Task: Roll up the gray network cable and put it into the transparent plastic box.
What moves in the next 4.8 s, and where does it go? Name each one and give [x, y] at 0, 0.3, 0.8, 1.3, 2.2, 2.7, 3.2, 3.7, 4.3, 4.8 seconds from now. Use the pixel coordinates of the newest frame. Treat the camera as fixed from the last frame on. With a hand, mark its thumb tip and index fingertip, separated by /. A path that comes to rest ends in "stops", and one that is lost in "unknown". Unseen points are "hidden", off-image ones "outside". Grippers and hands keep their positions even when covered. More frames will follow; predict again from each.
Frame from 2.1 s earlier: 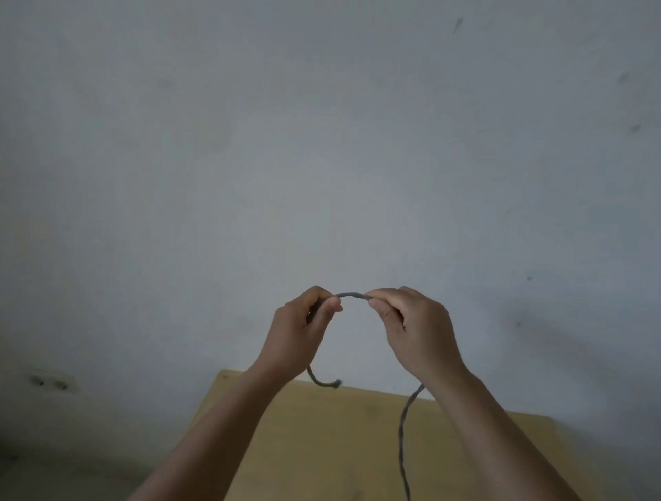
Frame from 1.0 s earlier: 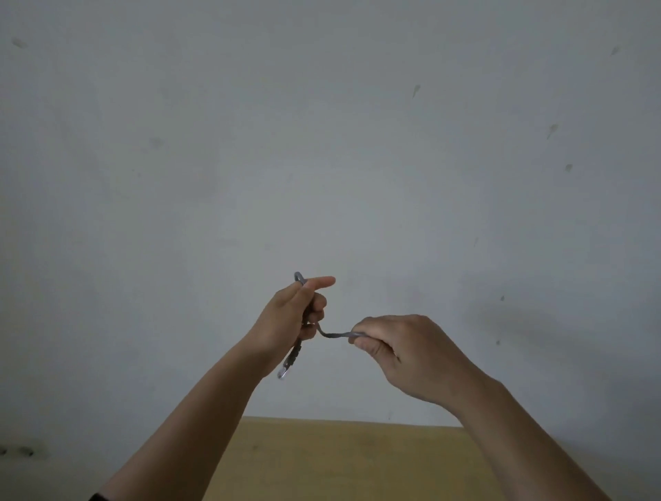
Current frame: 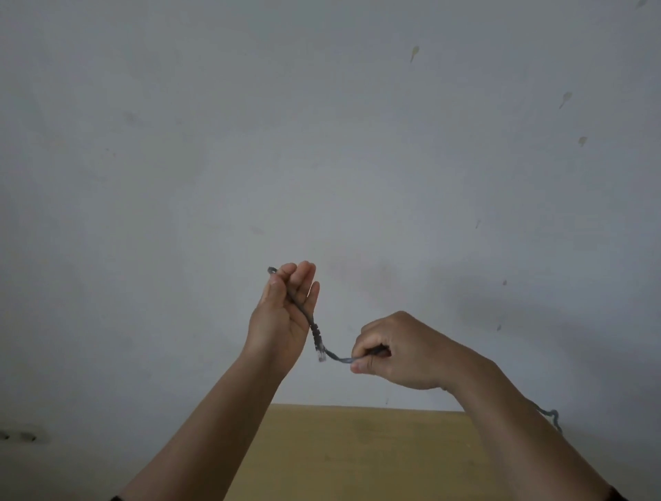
gray network cable: [318, 341] [311, 337] [346, 321] [314, 237] [352, 346] [354, 334] [354, 319] [342, 307] [317, 316] [357, 336]
left hand: [275, 275]/[296, 267] [265, 275]/[287, 261] [347, 319]/[377, 341] [288, 234]/[308, 222] [357, 328]/[374, 365] [329, 298]/[338, 335] [328, 293]/[349, 304] [310, 279]/[326, 298] [319, 314]/[326, 336] [330, 309]/[370, 309]
right hand: [350, 362]/[355, 370] [346, 372]/[353, 382] [361, 307]/[366, 311] [360, 317]/[346, 324] [362, 346]/[375, 337] [369, 292]/[358, 321] [361, 302]/[360, 314] [394, 275]/[378, 277] [323, 357]/[343, 362] [364, 281]/[366, 294]

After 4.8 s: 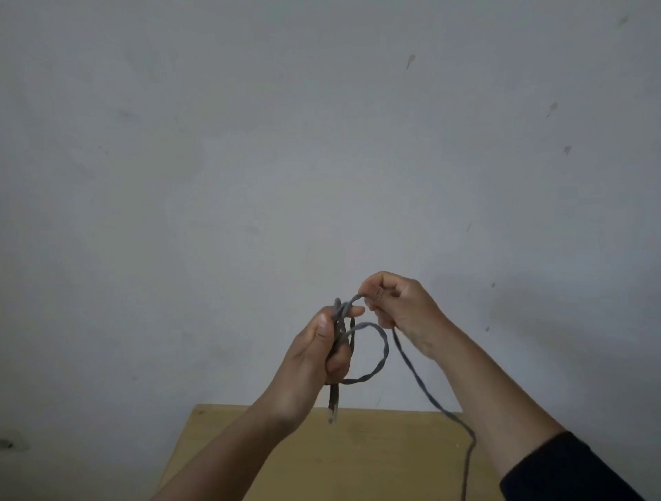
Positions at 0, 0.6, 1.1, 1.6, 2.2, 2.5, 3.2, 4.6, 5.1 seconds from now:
gray network cable: [353, 336] [313, 309] [351, 337] [286, 276] [343, 366] [321, 334] [327, 329] [324, 327] [321, 322]
left hand: [327, 309]/[366, 309] [315, 306]/[316, 327] [329, 320]/[351, 353] [262, 252]/[282, 252] [316, 330]/[344, 360] [286, 296]/[305, 328] [294, 299]/[317, 313] [292, 296]/[320, 295] [287, 295]/[313, 293]
right hand: [360, 282]/[361, 295] [314, 356]/[331, 367] [341, 309]/[346, 307] [321, 344]/[321, 353] [335, 311]/[334, 307] [341, 291]/[315, 295] [334, 323]/[319, 309] [382, 298]/[374, 297] [340, 316]/[328, 320]

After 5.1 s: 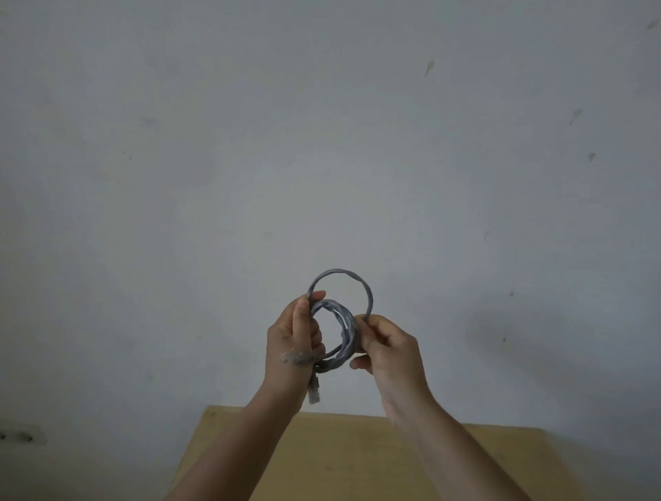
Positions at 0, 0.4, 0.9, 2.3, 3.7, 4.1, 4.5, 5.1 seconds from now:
gray network cable: [336, 329] [322, 310] [313, 350] [319, 312] [318, 311] [308, 302] [320, 313] [333, 327]
left hand: [302, 300]/[328, 299] [286, 294]/[314, 295] [288, 314]/[314, 316] [276, 291]/[302, 293] [278, 296]/[298, 302] [260, 285]/[284, 289] [277, 288]/[300, 292] [294, 297]/[320, 304]
right hand: [355, 323]/[343, 326] [310, 351]/[310, 305] [371, 294]/[359, 309] [338, 328]/[327, 330] [310, 337]/[306, 331] [352, 318]/[337, 334] [348, 323]/[346, 330] [344, 316]/[361, 310]

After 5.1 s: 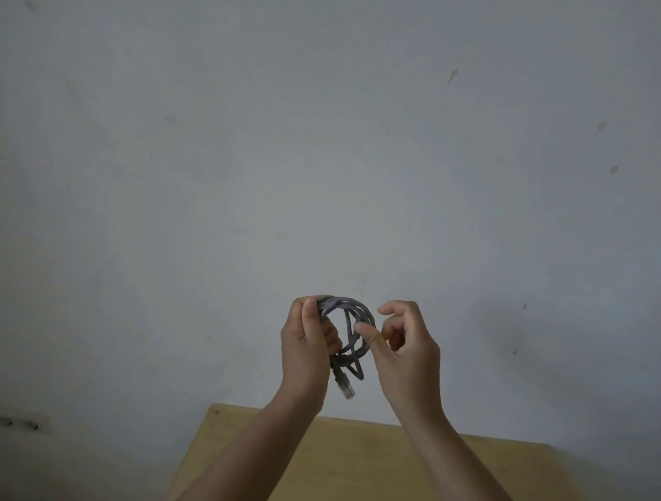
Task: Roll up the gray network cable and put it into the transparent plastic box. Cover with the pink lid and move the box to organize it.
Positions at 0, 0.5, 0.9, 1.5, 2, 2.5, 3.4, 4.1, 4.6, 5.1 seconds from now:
gray network cable: [346, 331] [348, 360] [357, 491] outside outside outside outside outside hidden hidden
left hand: [308, 300]/[333, 307] [320, 336]/[348, 341] [328, 458]/[343, 436] outside outside outside outside outside outside outside
right hand: [358, 320]/[375, 315] [360, 364]/[365, 321] [377, 478]/[370, 436] outside outside outside outside outside outside outside

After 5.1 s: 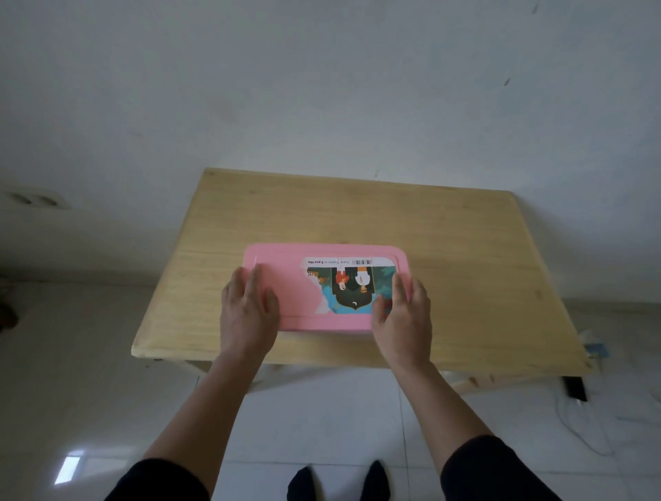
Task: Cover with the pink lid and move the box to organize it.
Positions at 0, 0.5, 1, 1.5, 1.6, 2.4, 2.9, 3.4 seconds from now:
pink lid with sticker: [326, 286] [328, 286] [327, 292] [327, 292] [327, 292] [333, 236] [340, 178] [340, 175]
transparent plastic box: [327, 291] [327, 291] hidden hidden hidden [333, 276] [339, 211] [338, 208]
left hand: [266, 289]/[256, 267] [267, 285]/[259, 261] [267, 292]/[259, 267] [274, 310]/[249, 275] [282, 325]/[250, 284] [293, 264]/[265, 234] [303, 198]/[279, 174] [305, 193]/[274, 171]
right hand: [377, 301]/[395, 282] [387, 298]/[398, 279] [388, 302]/[398, 284] [376, 315]/[397, 290] [371, 321]/[397, 292] [365, 271]/[397, 237] [363, 204]/[390, 182] [370, 212]/[397, 177]

